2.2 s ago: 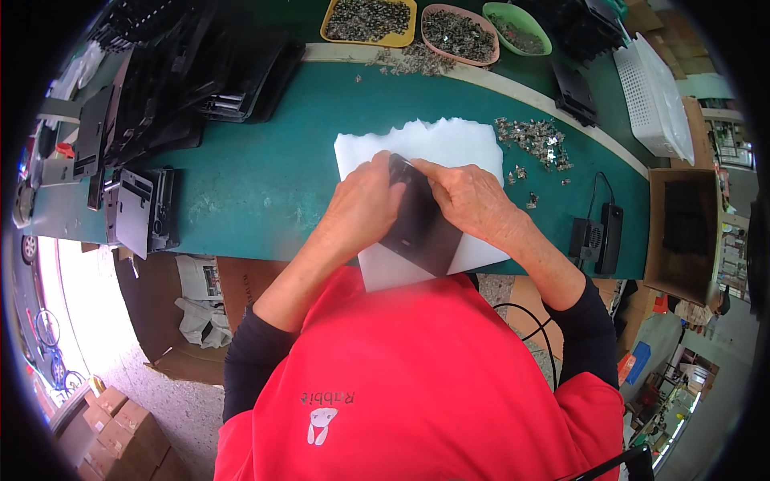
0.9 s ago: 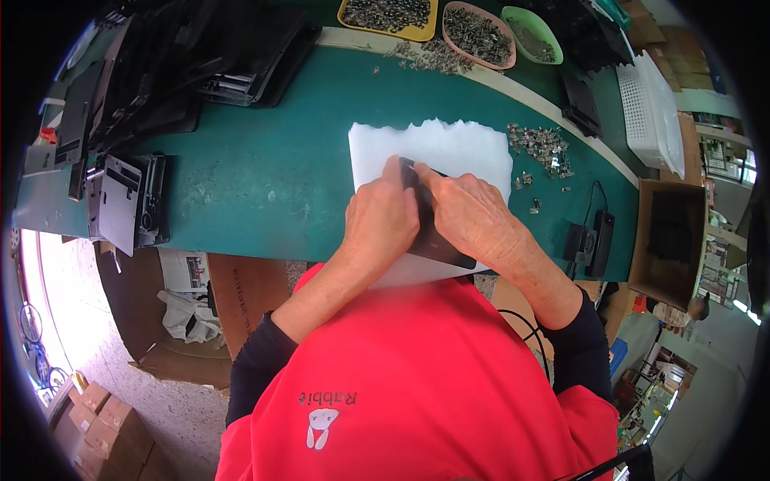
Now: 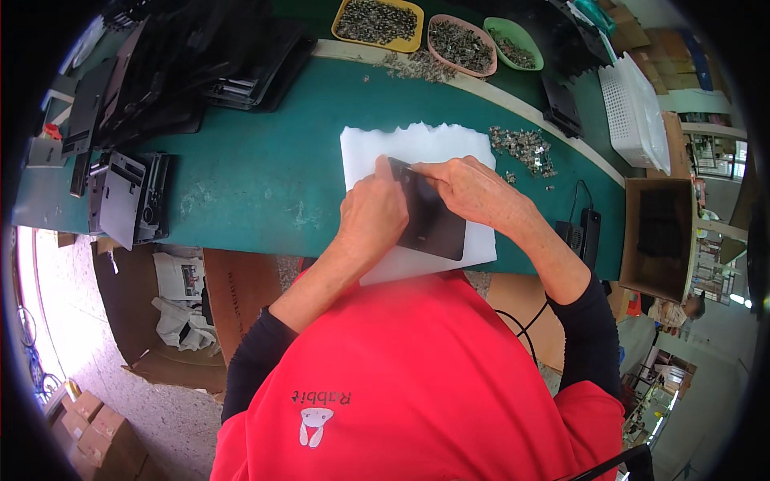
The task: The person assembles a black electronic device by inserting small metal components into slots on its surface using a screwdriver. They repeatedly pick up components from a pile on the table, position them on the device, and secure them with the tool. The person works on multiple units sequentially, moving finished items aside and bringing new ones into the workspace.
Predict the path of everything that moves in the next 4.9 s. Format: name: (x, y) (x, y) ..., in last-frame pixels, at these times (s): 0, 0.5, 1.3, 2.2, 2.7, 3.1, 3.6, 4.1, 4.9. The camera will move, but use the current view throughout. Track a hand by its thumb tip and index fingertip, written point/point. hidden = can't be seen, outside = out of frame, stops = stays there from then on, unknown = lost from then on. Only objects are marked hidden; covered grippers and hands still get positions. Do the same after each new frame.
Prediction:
black plastic device panel: (422, 213) (423, 214) (421, 212) (375, 186) (375, 186) (378, 179) (372, 177) (376, 163) (373, 159)
small screwdriver with yellow handle: (416, 170) (413, 170) (442, 162) (443, 107) (449, 124) (443, 126) (442, 130) (428, 125) (432, 160)
small metal component: hidden hidden hidden (392, 81) (412, 125) (412, 132) (413, 142) hidden hidden
left hand: (395, 186)/(380, 161) (394, 188)/(379, 161) (392, 182)/(386, 156) (387, 81)/(383, 81) (405, 126)/(406, 124) (378, 151)/(360, 127) (362, 172)/(333, 139) (371, 128)/(375, 108) (374, 125)/(379, 109)
right hand: (449, 186)/(430, 185) (444, 188)/(436, 188) (449, 166)/(438, 162) (420, 102)/(421, 102) (415, 124)/(408, 128) (416, 134)/(415, 142) (420, 143)/(422, 148) (426, 141)/(421, 141) (423, 144)/(424, 140)

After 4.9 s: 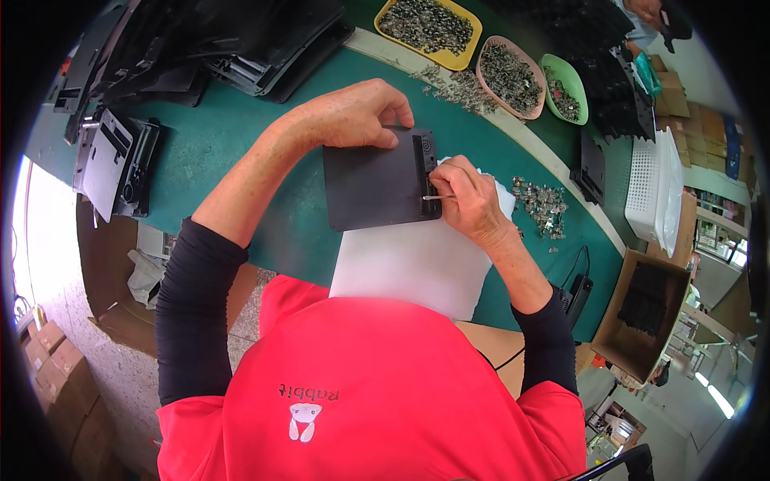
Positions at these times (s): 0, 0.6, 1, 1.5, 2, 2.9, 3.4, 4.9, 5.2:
black plastic device panel: (380, 179) (381, 178) (378, 179) (376, 195) (375, 197) (374, 198) (374, 192) (387, 192) (388, 190)
small screwdriver with yellow handle: (443, 197) (442, 190) (449, 151) (428, 179) (425, 180) (423, 181) (441, 146) (433, 136) (418, 133)
left hand: (391, 144)/(402, 126) (391, 145)/(401, 128) (389, 142)/(402, 118) (379, 154)/(372, 133) (379, 153)/(369, 136) (384, 157)/(384, 136) (380, 155)/(386, 133) (390, 153)/(402, 127) (390, 153)/(388, 134)
right hand: (438, 176)/(441, 174) (438, 175)/(440, 172) (429, 176)/(441, 172) (448, 213)/(433, 177) (445, 219)/(429, 176) (444, 216)/(427, 176) (457, 164)/(451, 151) (425, 144)/(421, 142) (429, 142)/(427, 141)

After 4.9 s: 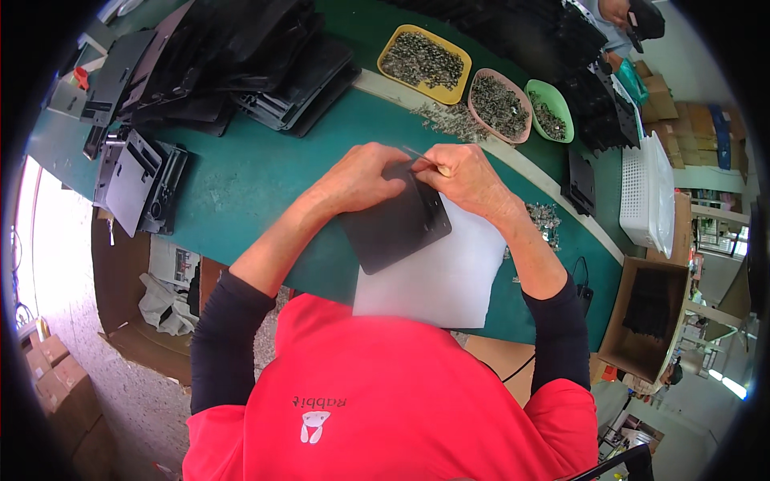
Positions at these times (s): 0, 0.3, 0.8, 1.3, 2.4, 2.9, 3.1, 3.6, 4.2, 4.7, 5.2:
small screwdriver with yellow handle: (433, 165) (420, 163) (400, 173) (415, 145) (412, 193) (410, 190) (409, 190) (409, 189) (413, 187) (407, 187) (407, 186)
left hand: (397, 182)/(406, 159) (397, 182)/(394, 166) (388, 189)/(397, 165) (385, 190)/(399, 164) (388, 201)/(394, 172) (389, 202)/(392, 177) (390, 201)/(392, 177) (396, 179)/(382, 182) (392, 174)/(380, 181) (386, 174)/(378, 178) (389, 175)/(390, 174)
right hand: (426, 173)/(423, 171) (430, 171)/(428, 170) (426, 177)/(423, 175) (417, 174)/(419, 162) (431, 221)/(418, 187) (431, 220)/(415, 182) (433, 218)/(417, 183) (435, 219)/(417, 183) (435, 208)/(423, 185) (431, 215)/(416, 184) (430, 215)/(416, 184)

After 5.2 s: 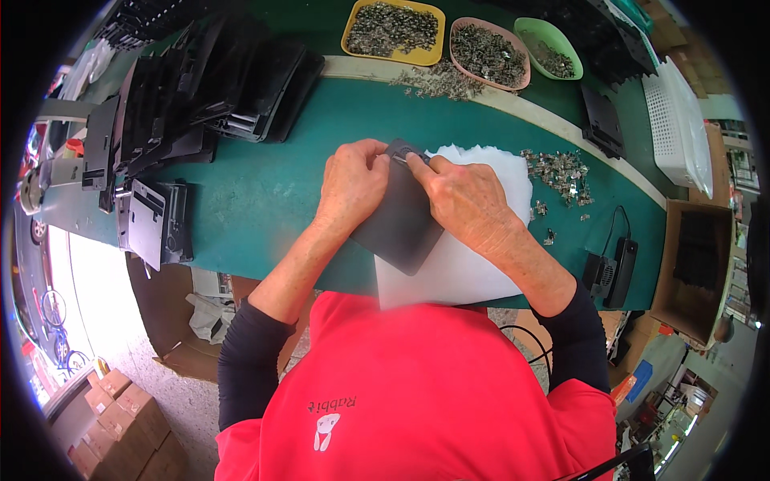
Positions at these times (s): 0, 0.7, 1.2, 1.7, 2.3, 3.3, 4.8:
black plastic device panel: (399, 210) (400, 204) (399, 211) (387, 193) (387, 192) (389, 187) (388, 194)
small screwdriver with yellow handle: (405, 162) (411, 156) (506, 181) (437, 219) (438, 218) (490, 206) (437, 129)
left hand: (382, 156)/(386, 154) (390, 163)/(387, 149) (441, 243)/(455, 229) (419, 225)/(420, 208) (422, 224)/(422, 212) (430, 218)/(425, 188) (437, 224)/(433, 183)
right hand: (438, 187)/(415, 158) (430, 175)/(425, 169) (510, 195)/(500, 195) (447, 224)/(457, 228) (448, 223)/(458, 226) (477, 209)/(471, 200) (416, 142)/(424, 139)

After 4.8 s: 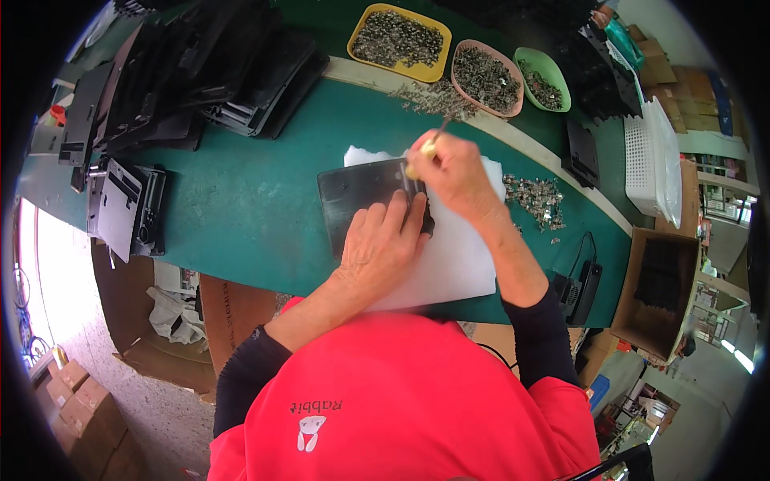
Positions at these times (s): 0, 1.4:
small screwdriver with yellow handle: (430, 147) (439, 228)
left hand: (417, 239)/(419, 199) (393, 240)/(398, 211)
right hand: (408, 157)/(415, 155) (424, 235)/(430, 240)

